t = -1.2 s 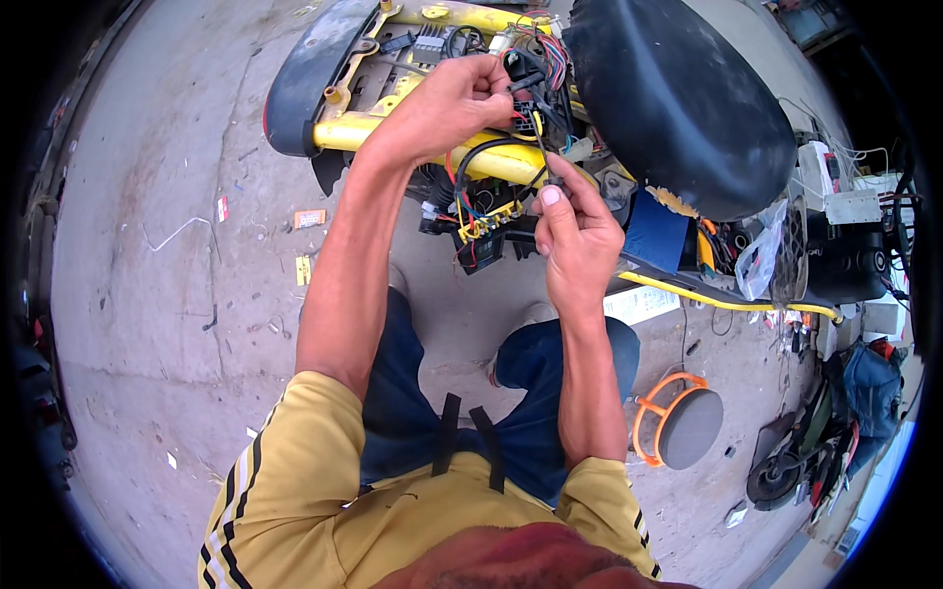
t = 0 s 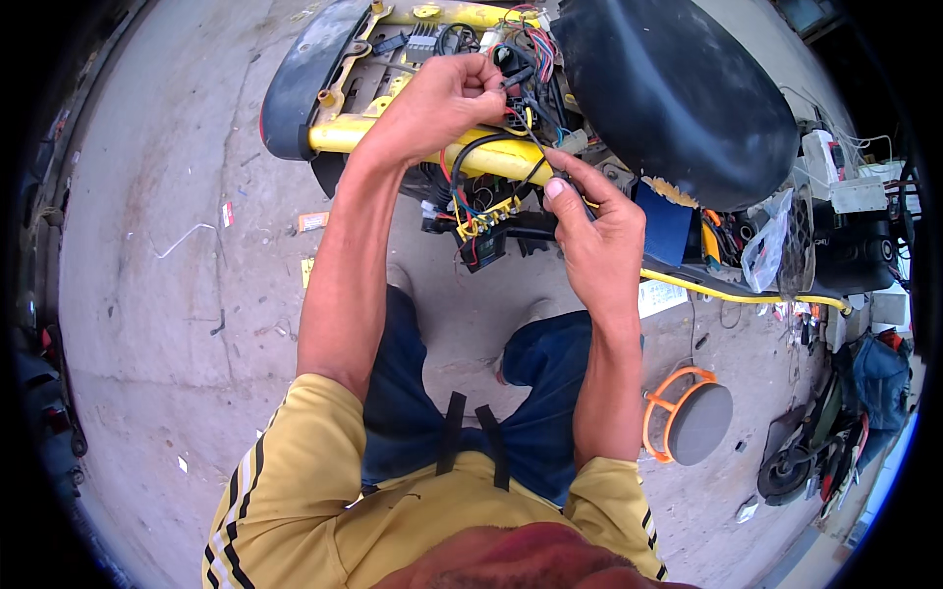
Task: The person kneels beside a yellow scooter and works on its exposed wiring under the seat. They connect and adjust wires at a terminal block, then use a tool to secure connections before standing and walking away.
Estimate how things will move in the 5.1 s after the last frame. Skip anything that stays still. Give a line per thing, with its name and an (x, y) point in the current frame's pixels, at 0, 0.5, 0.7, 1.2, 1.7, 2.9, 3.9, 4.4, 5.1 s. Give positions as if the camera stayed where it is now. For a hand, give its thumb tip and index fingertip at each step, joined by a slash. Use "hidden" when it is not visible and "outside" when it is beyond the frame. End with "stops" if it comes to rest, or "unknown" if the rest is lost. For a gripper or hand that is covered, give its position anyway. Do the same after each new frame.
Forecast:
thin black-handled screwdriver: (551, 166) (536, 170) (539, 173) (545, 175) (574, 175) (715, 210) hidden hidden hidden
black wire connector with red and yellow wires: (517, 110) (513, 111) (514, 110) (506, 105) (518, 108) (511, 98) (502, 93) stops
left hand: (500, 103)/(495, 100) (498, 103)/(491, 102) (495, 95)/(491, 99) (493, 78)/(490, 87) (505, 101)/(496, 82) (492, 88)/(490, 64) unknown
right hand: (550, 185)/(548, 156) (531, 192)/(534, 167) (533, 189)/(539, 158) (545, 202)/(551, 166) (570, 192)/(580, 160) (714, 221)/(722, 211) (576, 411)/(597, 379) (563, 407)/(553, 368) (595, 393)/(581, 367)

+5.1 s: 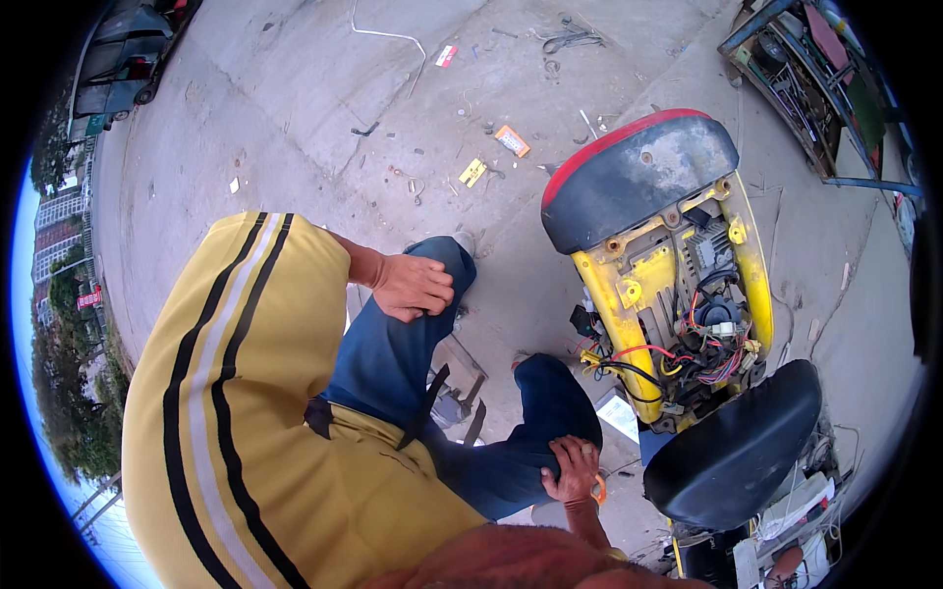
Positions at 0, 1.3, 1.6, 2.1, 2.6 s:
left hand: (415, 316)/(427, 309) (265, 220)/(281, 236) (269, 108)/(282, 132) unknown
right hand: (542, 465)/(553, 445) (570, 518)/(549, 521) (553, 508)/(525, 514) (367, 283)/(343, 290) (473, 289)/(427, 279)

